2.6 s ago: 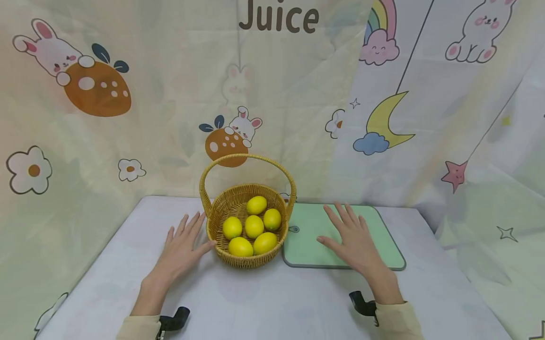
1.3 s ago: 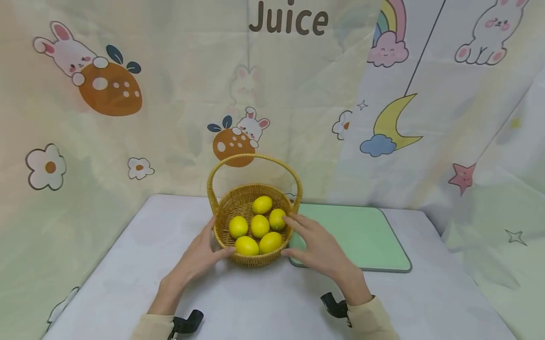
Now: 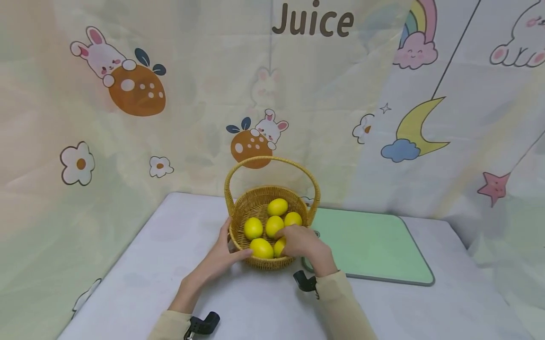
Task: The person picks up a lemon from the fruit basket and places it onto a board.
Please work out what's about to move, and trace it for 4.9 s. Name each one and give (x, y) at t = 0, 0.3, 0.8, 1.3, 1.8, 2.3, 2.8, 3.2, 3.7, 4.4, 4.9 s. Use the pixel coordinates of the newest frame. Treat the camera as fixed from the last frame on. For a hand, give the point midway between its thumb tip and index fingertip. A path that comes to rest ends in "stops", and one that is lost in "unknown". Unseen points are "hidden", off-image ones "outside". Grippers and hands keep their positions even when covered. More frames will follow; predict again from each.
yellow lemon: (282, 247) (282, 247) (282, 245) (295, 230) (325, 228) (328, 223) (325, 219) stops
right hand: (280, 249) (280, 250) (280, 246) (291, 232) (318, 230) (322, 222) (320, 217) (323, 218) (326, 210) (323, 210) (298, 222)

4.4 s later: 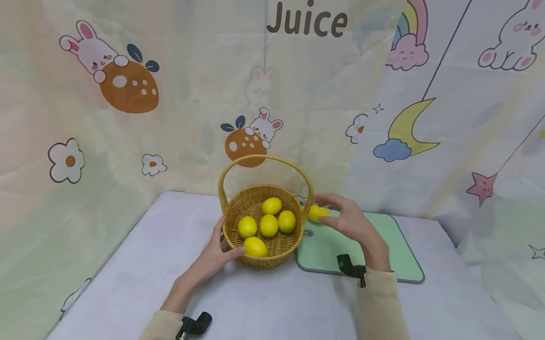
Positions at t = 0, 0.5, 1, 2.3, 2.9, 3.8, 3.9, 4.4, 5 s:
yellow lemon: (255, 247) (255, 247) (255, 247) (261, 241) (290, 226) (337, 214) (339, 213) (345, 217) (344, 218)
right hand: (317, 209) (292, 221) (264, 235) (260, 244) (287, 229) (334, 216) (338, 216) (346, 219) (342, 221)

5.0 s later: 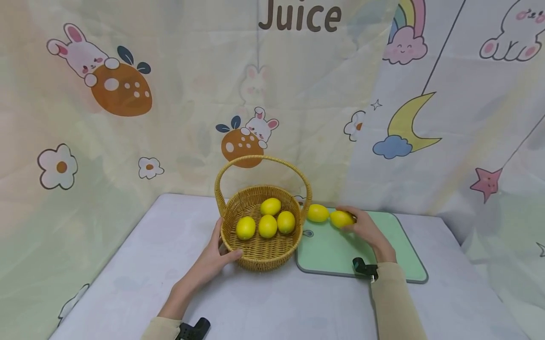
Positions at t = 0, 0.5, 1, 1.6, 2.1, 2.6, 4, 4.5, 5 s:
yellow lemon: (267, 226) (267, 226) (267, 226) (267, 226) (267, 226) (267, 226) (266, 238) (277, 232) (297, 230)
right hand: (342, 220) (343, 214) (337, 207) (316, 214) (283, 229) (265, 232) (263, 240) (274, 236) (293, 234)

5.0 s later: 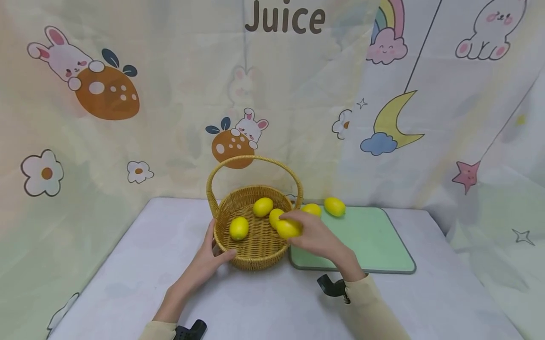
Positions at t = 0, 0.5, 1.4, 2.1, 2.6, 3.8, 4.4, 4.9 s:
yellow lemon: (289, 228) (309, 229) (314, 229) stops
right hand: (285, 231) (307, 232) (314, 231) (313, 225) (294, 227) (270, 224) stops

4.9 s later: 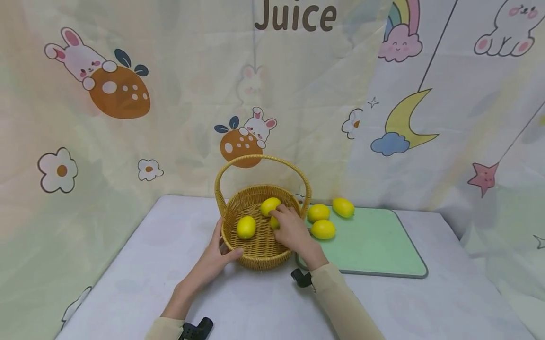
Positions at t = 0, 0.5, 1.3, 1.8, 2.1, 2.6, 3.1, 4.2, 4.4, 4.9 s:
yellow lemon: (277, 222) (275, 227) (275, 230) (275, 231) (284, 227) (309, 224) (338, 217) (345, 226) stops
right hand: (274, 223) (272, 228) (275, 231) (275, 234) (282, 230) (305, 226) (337, 219) (347, 228) (347, 226) (341, 217)

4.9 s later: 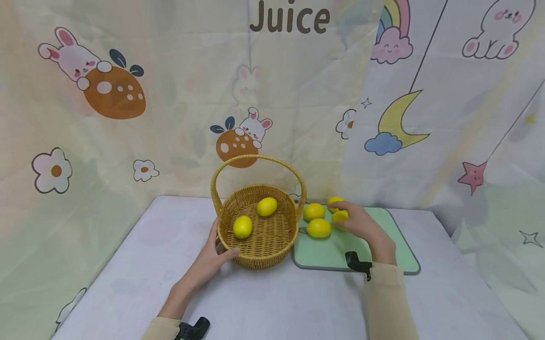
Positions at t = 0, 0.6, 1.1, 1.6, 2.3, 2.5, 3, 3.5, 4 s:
yellow lemon: (243, 227) (243, 227) (243, 227) (243, 227) (242, 229) (242, 230) (240, 238) (242, 244) (252, 236)
right hand: (335, 215) (312, 219) (271, 231) (250, 233) (238, 233) (238, 235) (237, 241) (237, 247) (248, 240)

